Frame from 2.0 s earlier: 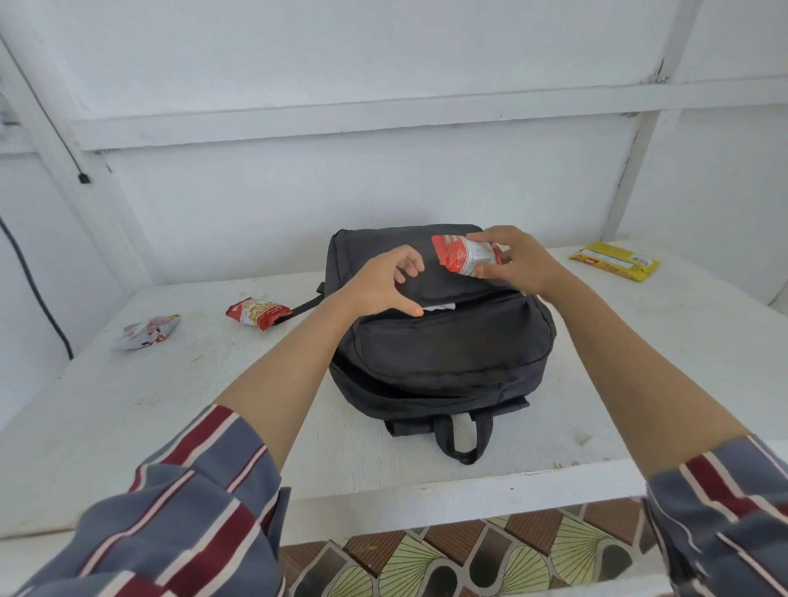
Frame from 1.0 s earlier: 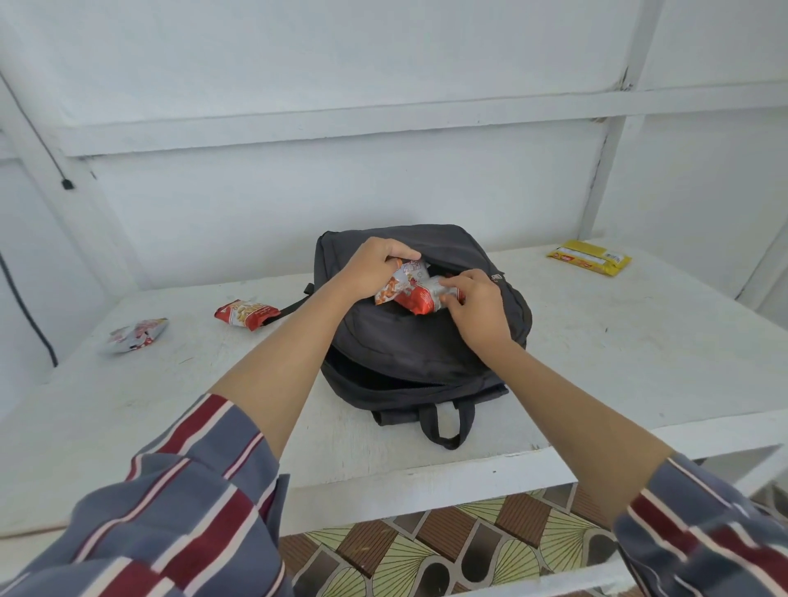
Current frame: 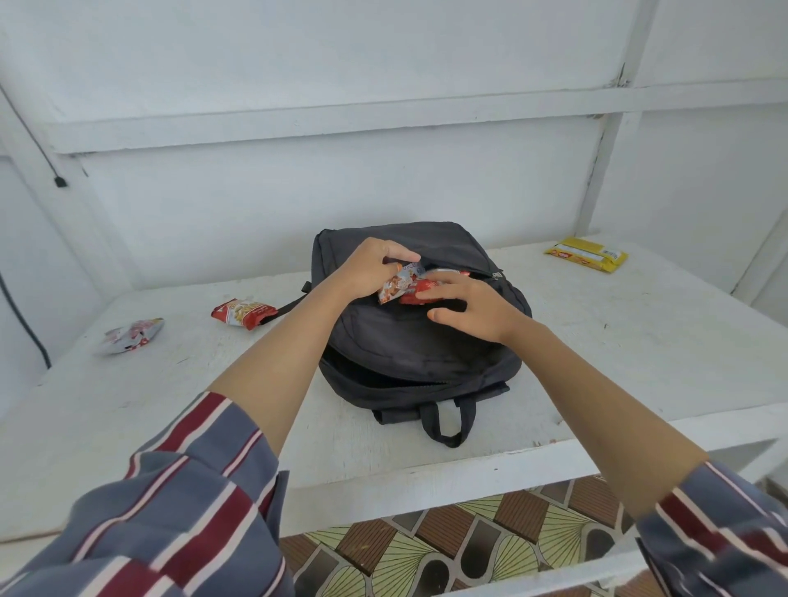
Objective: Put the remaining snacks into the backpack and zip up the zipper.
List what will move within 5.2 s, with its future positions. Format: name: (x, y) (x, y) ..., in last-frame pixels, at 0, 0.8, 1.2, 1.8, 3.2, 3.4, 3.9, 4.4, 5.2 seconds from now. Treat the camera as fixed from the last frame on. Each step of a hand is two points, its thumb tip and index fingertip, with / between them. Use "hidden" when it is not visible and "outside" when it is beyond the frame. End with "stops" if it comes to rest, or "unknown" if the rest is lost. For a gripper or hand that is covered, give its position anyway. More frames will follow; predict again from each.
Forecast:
red and yellow snack packet: (243, 314) (243, 314) (243, 314) (243, 314) (230, 313) (228, 315) (239, 271) (413, 261) (452, 300)
white and pink snack packet: (132, 335) (132, 335) (132, 335) (132, 335) (123, 324) (127, 326) (187, 254) (377, 234) (426, 249)
left hand: (394, 265)/(414, 257) (395, 266)/(415, 256) (395, 266)/(415, 257) (398, 285)/(417, 274) (156, 336)/(157, 322) (156, 342)/(162, 324) (222, 272)/(228, 248) (393, 251)/(402, 227) (415, 300)/(415, 277)
right hand: (429, 312)/(414, 295) (414, 304)/(404, 290) (417, 283)/(412, 275) (416, 294)/(410, 282) (230, 325)/(222, 302) (227, 328)/(218, 305) (241, 290)/(236, 258) (415, 282)/(393, 251) (452, 321)/(441, 287)

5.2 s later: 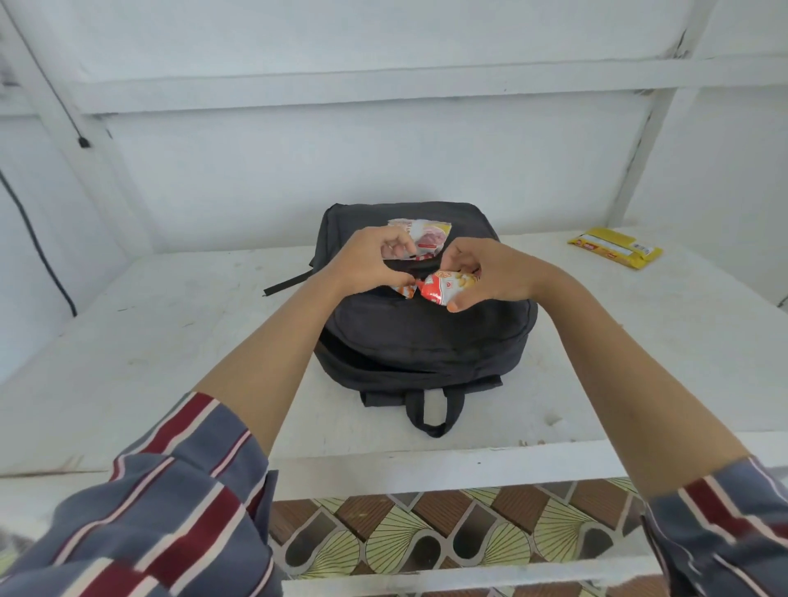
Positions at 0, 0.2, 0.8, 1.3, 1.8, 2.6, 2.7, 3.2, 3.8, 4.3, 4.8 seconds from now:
red and yellow snack packet: (447, 287) (442, 299) (434, 289) (424, 262) (434, 265) (428, 258) stops
white and pink snack packet: (419, 239) (419, 239) (419, 239) (419, 239) (419, 239) (419, 239) (419, 239) (418, 226) (447, 273) (426, 286) (420, 278)
left hand: (412, 283)/(414, 259) (396, 272)/(415, 259) (395, 254)/(424, 256) (392, 239)/(422, 233) (393, 243)/(421, 239) (395, 249)/(421, 241) (396, 249)/(421, 242) (394, 255)/(418, 249) (391, 243)/(418, 235) stops
right hand: (447, 308)/(439, 272) (444, 320)/(434, 286) (441, 294)/(428, 270) (451, 281)/(443, 271) (413, 294)/(411, 276) (438, 247)/(429, 244) (442, 218)/(435, 203) (430, 241)/(421, 225) (471, 267)/(457, 252) (454, 275)/(444, 254) (425, 301)/(422, 270)

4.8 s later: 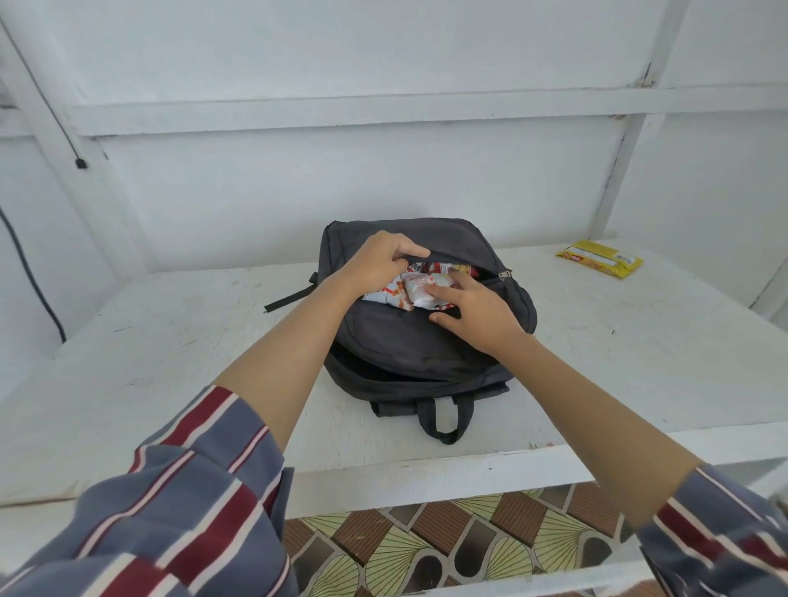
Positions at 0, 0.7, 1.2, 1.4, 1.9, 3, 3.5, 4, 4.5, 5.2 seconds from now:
white and pink snack packet: (428, 289) (429, 284) (434, 273) (436, 268) (436, 272) (435, 274) (434, 275) (427, 282) (435, 283) (446, 283)
left hand: (397, 261)/(423, 252) (397, 259)/(422, 251) (396, 260)/(423, 252) (395, 260)/(423, 249) (397, 260)/(423, 250) (394, 257)/(421, 249) (397, 261)/(421, 252) (395, 264)/(420, 254) (395, 271)/(422, 263) (419, 262)/(426, 268)
right hand: (431, 311)/(426, 282) (439, 295)/(434, 277) (413, 302)/(412, 285) (415, 294)/(415, 276) (421, 290)/(414, 275) (378, 289)/(378, 292) (420, 278)/(422, 292) (436, 297)/(423, 276) (415, 294)/(417, 265) (458, 301)/(447, 278)

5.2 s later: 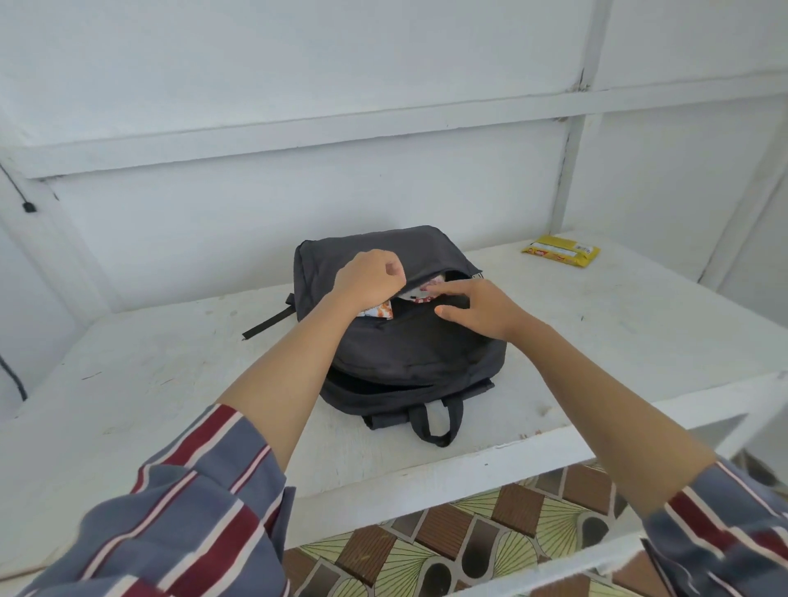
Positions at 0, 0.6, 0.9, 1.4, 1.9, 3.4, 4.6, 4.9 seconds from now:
yellow wafer packet: (561, 251) (561, 251) (561, 251) (566, 249) (560, 259) (436, 304) (419, 330) (407, 318)
left hand: (395, 273)/(403, 278) (543, 258)/(550, 243) (570, 263)/(570, 247) (552, 252)/(547, 233) (552, 265)/(542, 241) (429, 342)/(395, 284) (381, 301)/(382, 280) (370, 274)/(381, 271)
right hand: (437, 307)/(424, 286) (577, 274)/(573, 254) (615, 268)/(616, 242) (580, 264)/(594, 234) (574, 276)/(584, 245) (478, 327)/(454, 292) (441, 355)/(421, 334) (421, 337)/(403, 317)

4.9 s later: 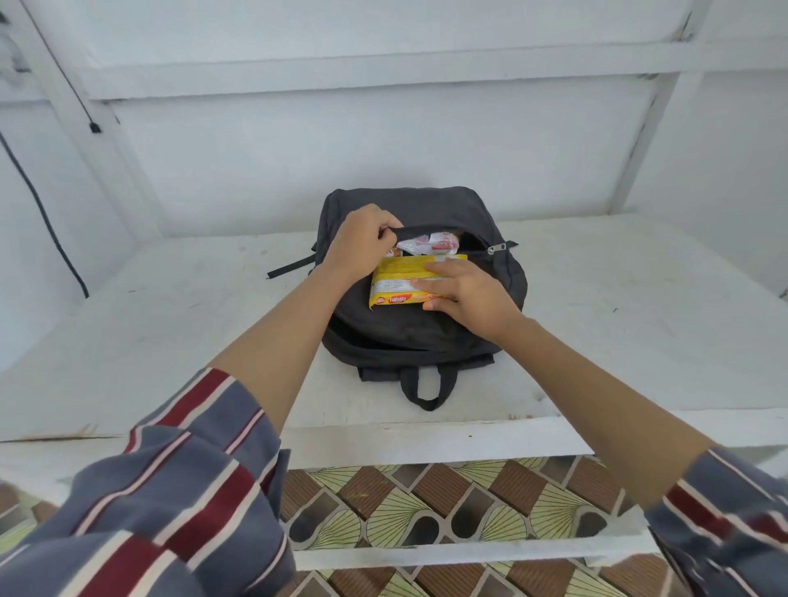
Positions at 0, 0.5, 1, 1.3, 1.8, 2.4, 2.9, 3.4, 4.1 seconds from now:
yellow wafer packet: (417, 279) (401, 274) (410, 269) (411, 266) (398, 263) (407, 261) (408, 250) (395, 248) (396, 252)
left hand: (384, 229)/(397, 228) (384, 223)/(397, 223) (386, 223)/(397, 223) (383, 225)/(397, 226) (382, 218)/(396, 220) (381, 217)/(397, 219) (384, 216)/(398, 217) (390, 226)/(402, 229) (393, 245)/(402, 240)
right hand: (426, 300)/(411, 277) (413, 288)/(396, 268) (423, 295)/(416, 283) (427, 282)/(420, 271) (416, 280)/(410, 266) (430, 287)/(422, 271) (425, 261)/(417, 242) (415, 260)/(402, 235) (416, 259)/(410, 243)

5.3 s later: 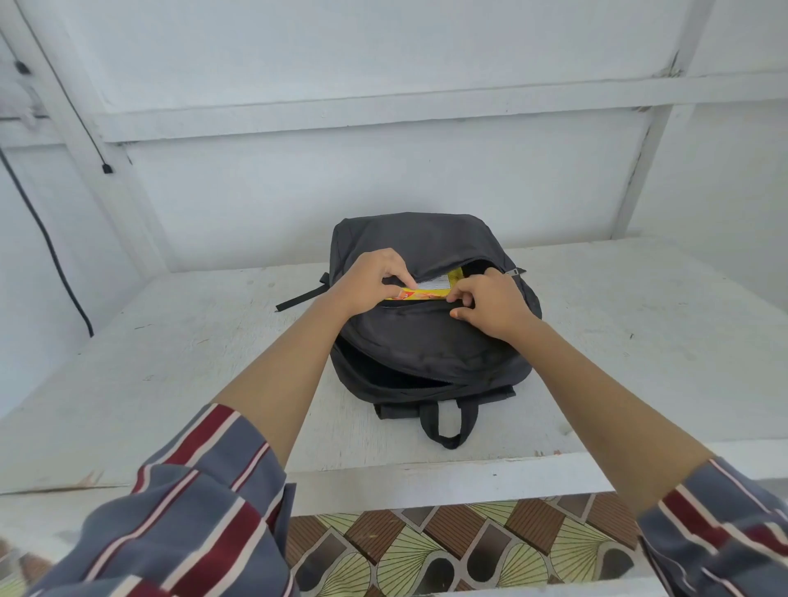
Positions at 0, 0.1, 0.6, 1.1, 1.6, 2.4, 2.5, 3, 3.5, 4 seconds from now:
yellow wafer packet: (427, 287) (428, 287) (424, 289) (419, 289) (452, 291) (452, 291) (452, 291) (452, 291) (452, 291) hidden
left hand: (404, 291)/(417, 284) (403, 290)/(416, 283) (401, 289)/(414, 284) (397, 289)/(411, 278) (414, 309)/(414, 300) (433, 291)/(430, 281) (451, 287)/(448, 275) (521, 266)/(511, 267) (504, 263)/(492, 278) (405, 273)/(401, 280)
right hand: (449, 306)/(448, 295) (443, 304)/(444, 292) (447, 299)/(443, 300) (428, 304)/(431, 304) (437, 293)/(437, 293) (524, 280)/(512, 262) (523, 284)/(510, 269) (522, 265)/(509, 258) (506, 289)/(499, 273) (510, 289)/(504, 272)

